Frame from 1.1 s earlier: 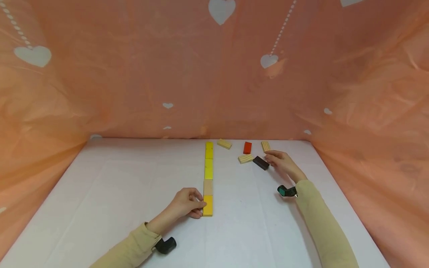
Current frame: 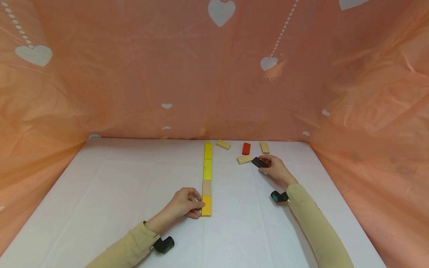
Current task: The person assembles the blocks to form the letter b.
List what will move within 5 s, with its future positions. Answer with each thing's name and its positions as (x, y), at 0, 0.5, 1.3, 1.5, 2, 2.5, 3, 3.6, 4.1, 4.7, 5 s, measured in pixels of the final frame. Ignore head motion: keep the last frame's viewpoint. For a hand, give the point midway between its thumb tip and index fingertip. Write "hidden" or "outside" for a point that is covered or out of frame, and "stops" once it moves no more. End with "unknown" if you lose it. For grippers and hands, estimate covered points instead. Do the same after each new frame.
dark brown block: (259, 163) (261, 164) (260, 162) (256, 160) (244, 158) (232, 165) (224, 173) (222, 176) stops
right hand: (257, 164) (258, 166) (255, 163) (252, 161) (239, 161) (227, 167) (220, 174) (218, 177) stops

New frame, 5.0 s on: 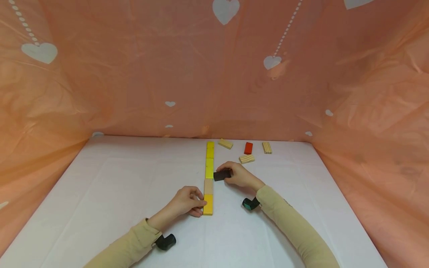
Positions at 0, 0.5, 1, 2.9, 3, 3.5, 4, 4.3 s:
right hand: (218, 176) (218, 175) (218, 175) (236, 159) (238, 157) (244, 158) stops

